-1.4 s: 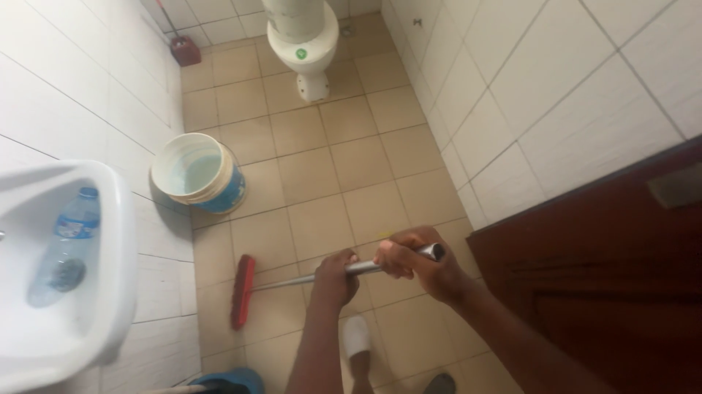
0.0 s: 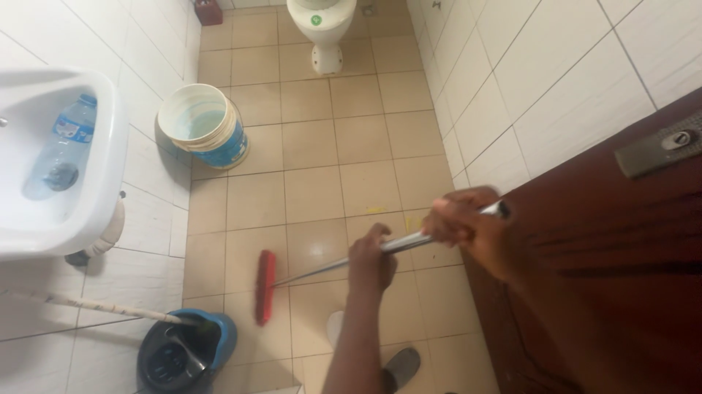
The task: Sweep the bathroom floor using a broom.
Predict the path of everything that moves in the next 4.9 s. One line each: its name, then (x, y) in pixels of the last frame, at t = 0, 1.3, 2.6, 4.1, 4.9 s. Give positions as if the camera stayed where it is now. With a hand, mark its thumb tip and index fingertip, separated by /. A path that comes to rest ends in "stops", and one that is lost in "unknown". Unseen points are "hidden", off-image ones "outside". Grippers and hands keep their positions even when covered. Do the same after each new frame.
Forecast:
red broom with metal handle: (267, 287) (319, 239) (367, 86) (463, 182) (459, 242)
left hand: (383, 246)/(388, 236) (416, 184)/(416, 167) (427, 155)/(438, 158) (452, 263)/(463, 270) (506, 299)/(509, 298)
right hand: (445, 202)/(468, 231) (487, 103)/(518, 123) (475, 107)/(476, 132) (525, 289)/(506, 318) (681, 326)/(655, 377)

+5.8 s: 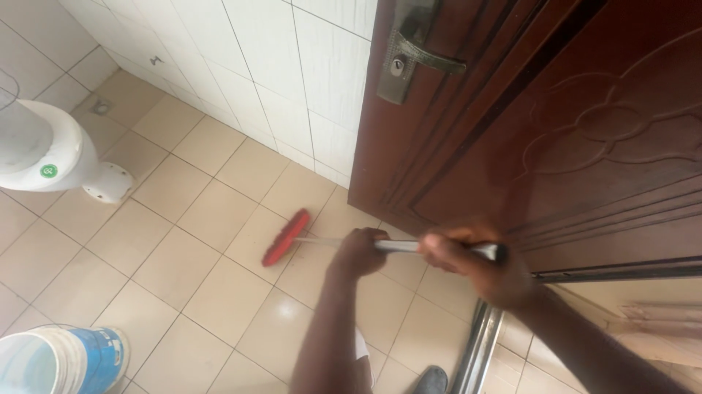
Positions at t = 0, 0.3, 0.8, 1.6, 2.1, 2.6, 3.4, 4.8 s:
red broom with metal handle: (286, 238) (309, 255) (251, 247) (293, 273) (216, 271) (178, 281) (132, 292) outside
left hand: (380, 250)/(390, 244) (408, 246)/(414, 241) (337, 242)/(348, 233) (423, 237)/(418, 241) (340, 207)/(336, 231) (333, 246)/(328, 251) (280, 192)/(285, 208) (279, 281)/(284, 282)
right hand: (434, 239)/(440, 269) (482, 211)/(498, 246) (390, 235)/(400, 263) (470, 230)/(477, 258) (361, 179)/(392, 221) (337, 227)/(352, 250) (240, 134)/(260, 166) (281, 264)/(319, 270)

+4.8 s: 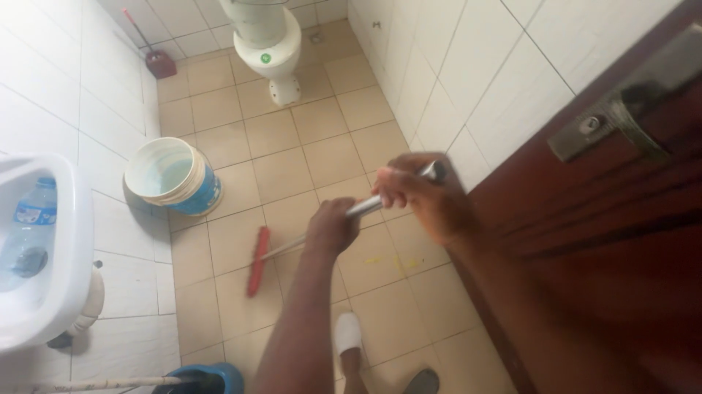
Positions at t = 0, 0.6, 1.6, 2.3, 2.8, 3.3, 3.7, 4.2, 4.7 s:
red broom with metal handle: (259, 260) (225, 230) (287, 145) (411, 243) (428, 261) (317, 221) (356, 213) (326, 199) (260, 226)
left hand: (354, 210)/(357, 214) (335, 209)/(343, 208) (370, 168)/(381, 166) (487, 279)/(495, 279) (475, 272)/(492, 278) (380, 244)/(395, 240) (433, 235)/(458, 225) (399, 197)/(407, 196) (328, 241)/(336, 231)
right hand: (388, 172)/(407, 198) (344, 146)/(359, 165) (386, 111)/(392, 146) (588, 262)/(604, 314) (593, 290)/(593, 335) (431, 237)/(427, 257) (508, 192)/(524, 230) (446, 123)/(474, 163) (348, 222)/(369, 246)

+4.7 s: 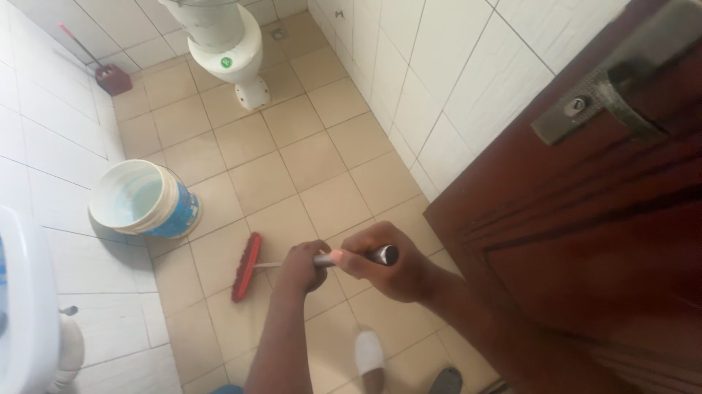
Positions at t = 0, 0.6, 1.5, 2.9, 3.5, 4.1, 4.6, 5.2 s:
red broom with metal handle: (247, 267) (394, 308) outside outside outside outside outside outside
left hand: (322, 261)/(328, 249) (443, 282)/(458, 273) (402, 344)/(398, 334) (293, 327)/(287, 324) (410, 271)/(407, 278) (378, 387)/(379, 387) (416, 358)/(417, 349) outside
right hand: (342, 258)/(368, 279) (562, 289)/(603, 332) outside (274, 367)/(304, 383) (485, 264)/(547, 291) outside outside outside

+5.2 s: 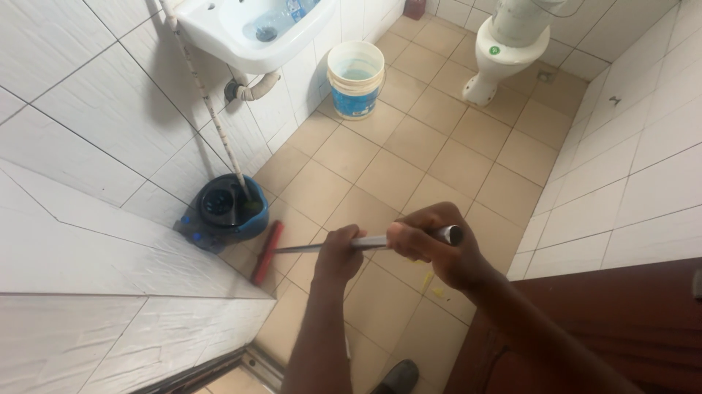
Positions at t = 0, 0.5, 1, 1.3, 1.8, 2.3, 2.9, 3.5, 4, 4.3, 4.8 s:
red broom with metal handle: (268, 253) (321, 263) (298, 234) (297, 248) (388, 244) (376, 159) (384, 152) (431, 161) (459, 209) (457, 290) outside
left hand: (362, 235)/(363, 239) (419, 231)/(421, 232) (380, 221)/(386, 219) (378, 242)/(382, 240) (461, 217)/(463, 219) (433, 171)/(436, 174) (442, 202)/(448, 206) (483, 222)/(490, 230) (459, 279)/(470, 293) (463, 367)/(467, 377) outside
right hand: (401, 227)/(408, 252) (479, 185)/(518, 218) (438, 190)/(439, 218) (422, 215)/(439, 244) (539, 158)/(579, 194) (507, 124)/(503, 157) (500, 146)/(492, 173) (583, 160)/(562, 194) (514, 300)/(489, 322) outside outside

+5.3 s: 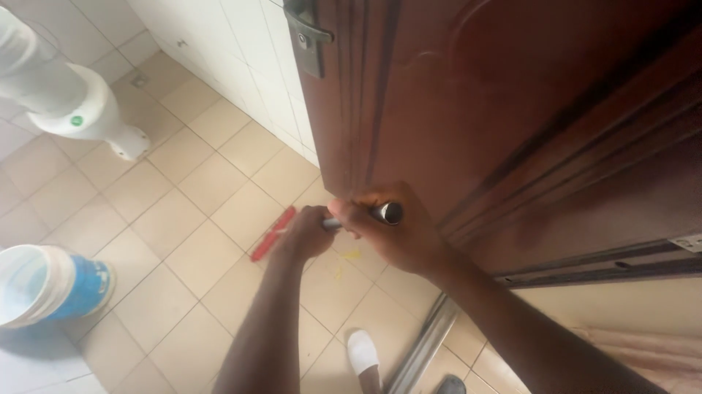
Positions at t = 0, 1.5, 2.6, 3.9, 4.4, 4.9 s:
red broom with metal handle: (273, 233) (221, 165) (263, 210) (279, 222) (140, 257) (165, 280)
left hand: (337, 225)/(341, 226) (301, 188)/(307, 178) (339, 206)/(356, 198) (356, 222)/(367, 220) (260, 237)/(249, 251) (290, 259)/(288, 254)
right hand: (337, 208)/(357, 238) (287, 147)/(296, 182) (314, 131)/(332, 168) (311, 166)/(334, 220) (175, 264)/(201, 282) (255, 254)/(277, 273)

